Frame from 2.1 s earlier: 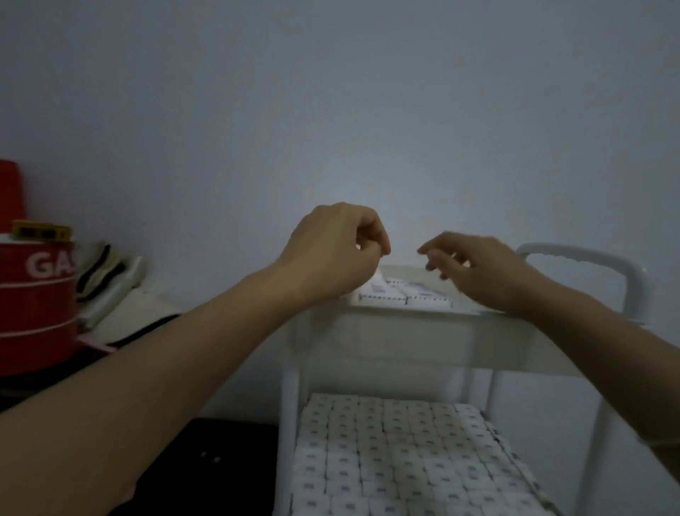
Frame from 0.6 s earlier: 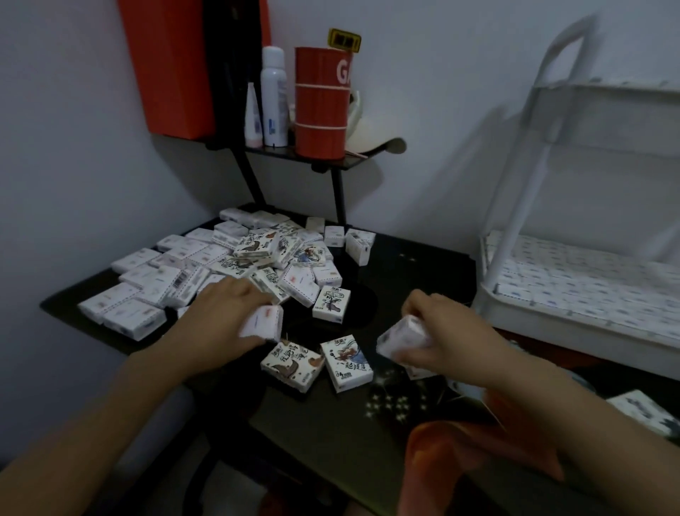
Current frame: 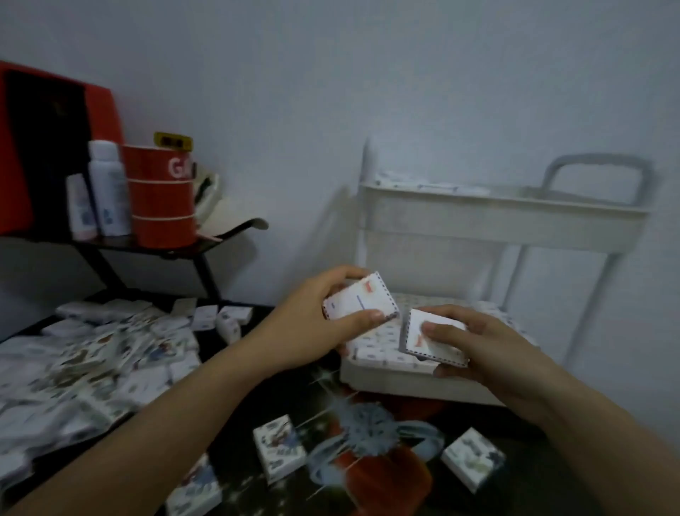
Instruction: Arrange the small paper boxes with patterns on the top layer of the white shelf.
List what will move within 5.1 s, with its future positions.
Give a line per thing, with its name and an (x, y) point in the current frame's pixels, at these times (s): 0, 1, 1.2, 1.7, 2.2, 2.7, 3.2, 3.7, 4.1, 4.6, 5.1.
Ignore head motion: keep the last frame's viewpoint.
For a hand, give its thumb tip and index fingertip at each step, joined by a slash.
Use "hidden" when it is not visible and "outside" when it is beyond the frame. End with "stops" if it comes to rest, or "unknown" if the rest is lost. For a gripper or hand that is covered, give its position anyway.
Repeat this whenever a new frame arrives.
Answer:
white box with striped edges: (361, 301) (468, 108) (462, 120) (458, 163) (451, 175) (430, 139) (440, 166) (441, 184) hidden hidden hidden
white box with striped edges: (433, 337) (530, 121) (509, 129) (493, 152) (477, 172) (443, 184) (463, 160) (468, 177) (441, 185) hidden hidden
left hand: (384, 314)/(382, 280) (487, 116)/(463, 104) (476, 133)/(457, 111) (461, 154)/(464, 138) (451, 162)/(456, 155) (419, 132)/(420, 115) (436, 153)/(442, 142) (437, 176)/(446, 185) (427, 159)/(437, 163) (397, 141)/(430, 139) (44, 364)/(71, 355)
right hand: (421, 328)/(407, 317) (522, 127)/(520, 120) (503, 126)/(491, 126) (481, 136)/(497, 141) (471, 148)/(487, 172) (445, 175)/(441, 203) (465, 148)/(449, 175) (459, 166)/(470, 161) (450, 186)/(435, 188) (441, 149)/(422, 153) (145, 340)/(144, 323)

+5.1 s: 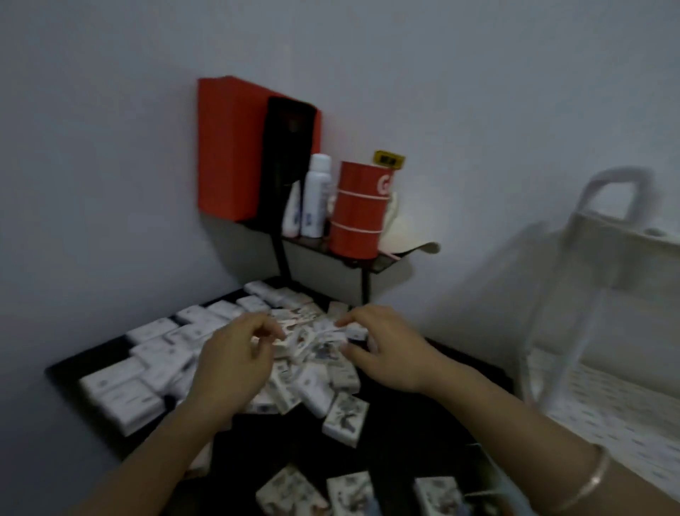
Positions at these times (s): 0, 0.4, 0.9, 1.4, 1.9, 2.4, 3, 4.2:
white box with striped edges: hidden hidden (239, 387) (308, 438) (335, 448) (335, 453) (488, 394) outside
white box with striped edges: hidden (235, 383) (275, 413) (350, 473) (383, 494) (381, 481) (556, 425) outside
white box with striped edges: hidden hidden (256, 367) (326, 409) (351, 417) stops
white box with striped edges: hidden hidden (211, 373) (281, 412) (300, 427) (301, 428) (301, 428) hidden
white box with striped edges: hidden (198, 457) (256, 474) outside outside stops
box with bird drawing and calligraphy: (291, 494) (291, 494) (291, 494) outside outside stops
illustrated box with calligraphy: hidden hidden (327, 429) (379, 460) (440, 497) (442, 501) (445, 507) (445, 507)
left hand: (264, 339)/(284, 338) (187, 373)/(170, 347) (231, 398)/(217, 367) (305, 442)/(284, 407) (323, 450)/(306, 407) (340, 440)/(313, 432) (469, 378)/(484, 345) outside
right hand: (339, 343)/(336, 325) (209, 338)/(220, 318) (258, 376)/(258, 350) (332, 424)/(327, 385) (419, 430)/(403, 399) (356, 496)/(400, 486) (563, 434)/(555, 402) outside

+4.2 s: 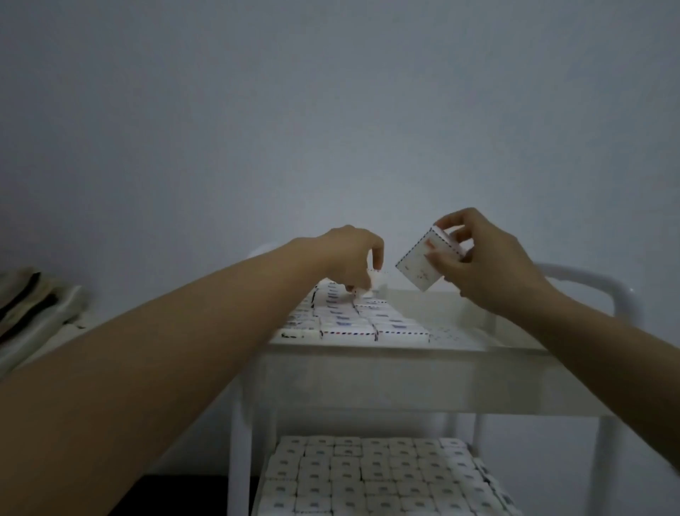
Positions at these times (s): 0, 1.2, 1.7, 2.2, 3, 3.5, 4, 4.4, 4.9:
white box with striped edges: outside outside outside outside outside (310, 409) (378, 226) (367, 275) (364, 292)
white box with striped edges: outside outside outside outside outside (419, 469) (427, 235) (403, 232) (386, 268)
left hand: (367, 283)/(378, 268) (358, 244)/(388, 250) outside outside outside (278, 402)/(309, 342) (375, 208)/(369, 212) (367, 263)/(374, 226) (363, 286)/(365, 281)
right hand: (426, 245)/(434, 225) (396, 273)/(372, 256) outside outside outside (397, 494)/(378, 434) (425, 204)/(409, 224) (388, 211)/(413, 217) (373, 254)/(388, 253)

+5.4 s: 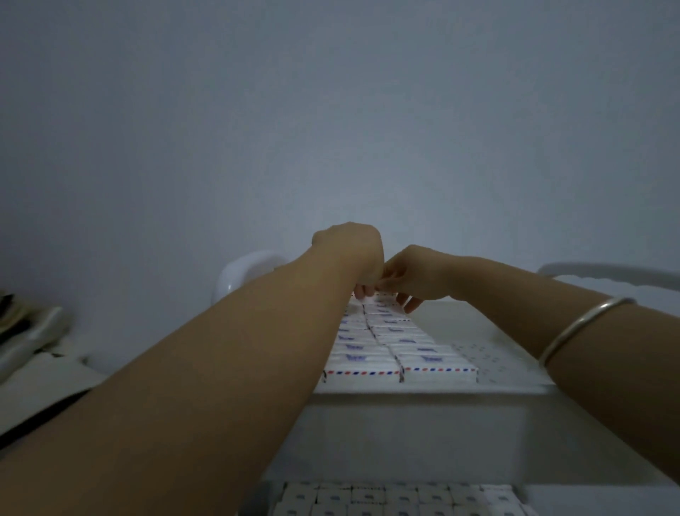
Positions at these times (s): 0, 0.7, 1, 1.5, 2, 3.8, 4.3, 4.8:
white box with striped edges: hidden hidden hidden hidden hidden (370, 263) (377, 278) (376, 279)
white box with striped edges: outside outside outside outside outside (421, 276) (415, 288) (422, 288)
left hand: (369, 287)/(365, 289) (225, 349)/(252, 354) outside unknown
right hand: (378, 284)/(376, 288) (291, 370)/(247, 417) outside outside outside (397, 260)/(394, 272) (389, 265)/(386, 279) (399, 265)/(389, 279)

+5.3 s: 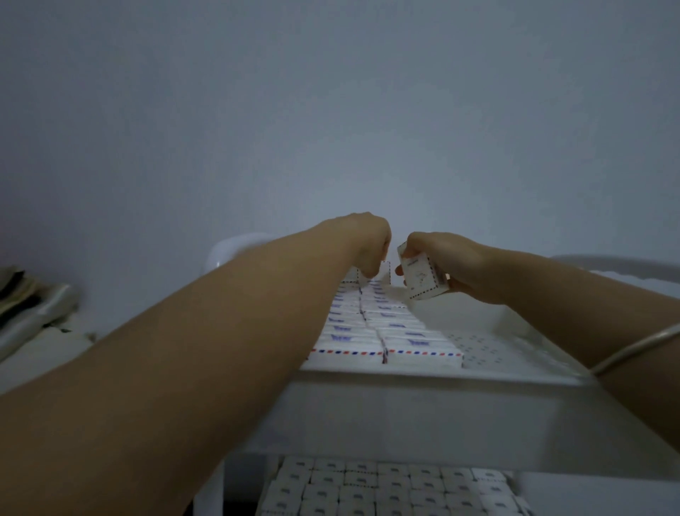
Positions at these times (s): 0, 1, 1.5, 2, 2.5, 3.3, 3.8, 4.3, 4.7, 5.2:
white box with striped edges: (423, 273) (489, 334) (494, 347) hidden hidden hidden hidden hidden hidden hidden
white box with striped edges: hidden hidden hidden hidden hidden hidden hidden (504, 202) (464, 291) (478, 339)
white box with striped edges: outside outside outside outside outside outside outside (669, 425) (565, 282) (536, 283)
left hand: (372, 270)/(379, 254) (400, 279)/(453, 300) (357, 340)/(494, 379) unknown
right hand: (402, 249)/(397, 259) (484, 341)/(465, 317) (529, 311)/(479, 284) outside outside outside outside outside/(632, 333) (562, 250)/(555, 239) (527, 247)/(522, 230)

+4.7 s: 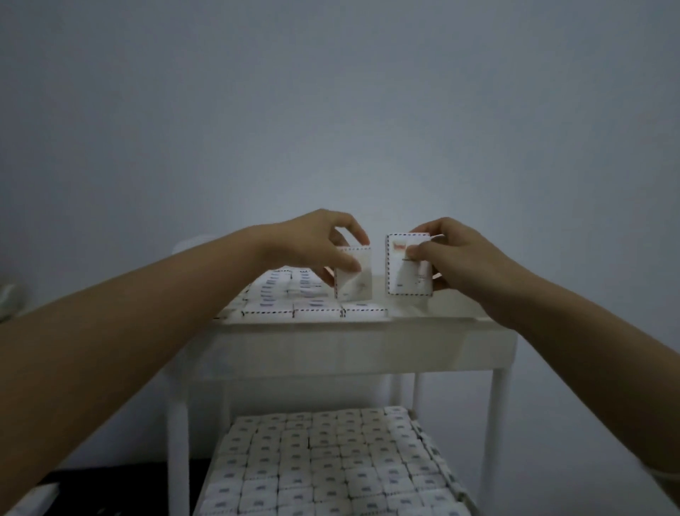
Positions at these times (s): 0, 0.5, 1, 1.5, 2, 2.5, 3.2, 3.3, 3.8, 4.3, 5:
white box with striped edges: (353, 272) (355, 301) hidden hidden hidden hidden hidden hidden hidden hidden hidden
white box with striped edges: (410, 264) (402, 266) (363, 296) hidden hidden hidden hidden hidden hidden hidden hidden
white box with striped edges: hidden hidden hidden hidden hidden outside outside outside outside (344, 228) (348, 274)
white box with striped edges: outside outside outside outside outside outside outside outside outside (412, 287) (398, 262)
left hand: (357, 267)/(365, 247) (363, 295)/(369, 294) (310, 269)/(342, 283) (256, 279)/(297, 284) (66, 477)/(111, 496) outside outside outside outside/(141, 496) (376, 244)/(355, 222) (349, 266)/(353, 255)
right hand: (407, 244)/(406, 237) (396, 242)/(395, 231) (328, 274)/(368, 291) (338, 256)/(358, 288) (183, 378)/(197, 399) outside outside outside (250, 509)/(245, 501) (416, 238)/(413, 263) (388, 261)/(404, 248)

